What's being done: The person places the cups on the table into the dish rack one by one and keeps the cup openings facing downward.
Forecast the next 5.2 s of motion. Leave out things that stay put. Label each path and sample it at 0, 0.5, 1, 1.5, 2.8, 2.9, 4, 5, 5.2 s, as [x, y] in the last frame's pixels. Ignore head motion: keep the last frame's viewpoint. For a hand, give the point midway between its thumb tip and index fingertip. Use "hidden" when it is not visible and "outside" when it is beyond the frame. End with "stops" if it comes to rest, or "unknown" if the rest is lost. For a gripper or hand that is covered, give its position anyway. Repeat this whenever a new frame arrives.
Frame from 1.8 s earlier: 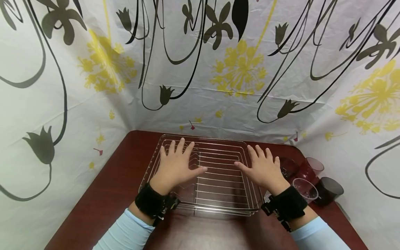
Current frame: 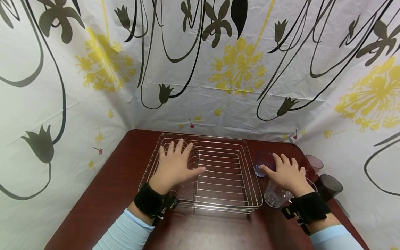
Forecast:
right hand: [270, 161] [278, 164] [283, 168] [288, 170] [300, 174] [300, 174] [298, 178] stops

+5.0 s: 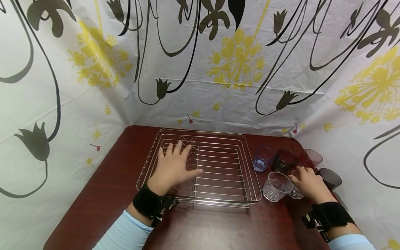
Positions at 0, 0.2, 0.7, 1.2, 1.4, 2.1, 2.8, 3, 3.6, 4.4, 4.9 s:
clear plastic cup: [298, 185] [298, 185] [297, 179] [297, 172] [296, 167] [279, 158] [260, 155] [256, 154] [241, 155] [228, 156] [221, 157]
right hand: [297, 173] [297, 173] [298, 165] [297, 157] [296, 152] [278, 143] [261, 141] [256, 141] [241, 143] [226, 145] [221, 146]

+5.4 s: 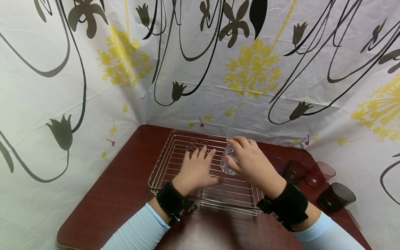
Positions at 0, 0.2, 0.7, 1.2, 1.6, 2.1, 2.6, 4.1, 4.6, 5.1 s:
clear plastic cup: [230, 160] [228, 160] [221, 163] [220, 163] [220, 164] [219, 164] [218, 163] [219, 160] [220, 162] [224, 161]
left hand: [221, 165] [222, 164] [223, 165] [221, 165] [221, 167] [218, 171] [216, 168] [217, 160] [223, 160] [228, 158]
right hand: [229, 149] [228, 149] [223, 151] [222, 153] [224, 155] [225, 157] [227, 158] [227, 163] [227, 167] [230, 168]

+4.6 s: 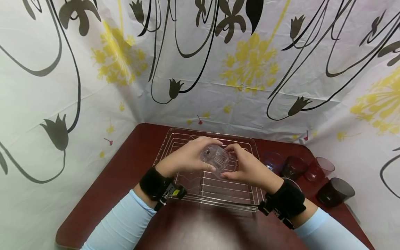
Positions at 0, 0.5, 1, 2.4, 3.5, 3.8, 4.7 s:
clear plastic cup: [217, 160] [221, 158] [224, 157] [219, 150] stops
left hand: [221, 157] [226, 156] [232, 156] [229, 147] stops
right hand: [225, 165] [227, 166] [230, 167] [258, 149] [265, 149] [266, 151] [269, 153]

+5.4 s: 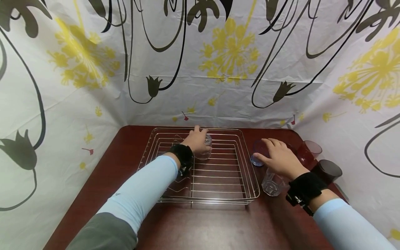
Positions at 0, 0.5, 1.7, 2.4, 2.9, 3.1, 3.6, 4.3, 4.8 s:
dark smoky translucent cup: [291, 151] [291, 151] [291, 151] [291, 151] [291, 151] [291, 151] [291, 151] [257, 155] [258, 155]
left hand: [213, 138] [220, 140] [198, 167] [197, 169] [196, 171] unknown
right hand: [262, 147] [267, 150] [277, 150] stops

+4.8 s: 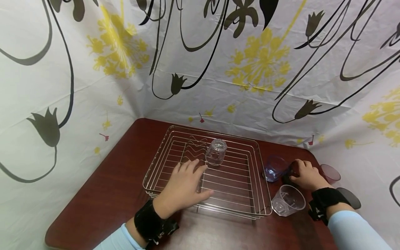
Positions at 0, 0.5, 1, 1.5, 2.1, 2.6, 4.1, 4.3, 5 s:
dark smoky translucent cup: [291, 174] [291, 175] [294, 175] [301, 175] [307, 172] [306, 169] [275, 164] [270, 163] [259, 163]
right hand: [297, 169] [298, 171] [299, 173] [304, 171] [307, 166] [307, 161] [277, 157] [273, 157] [260, 158]

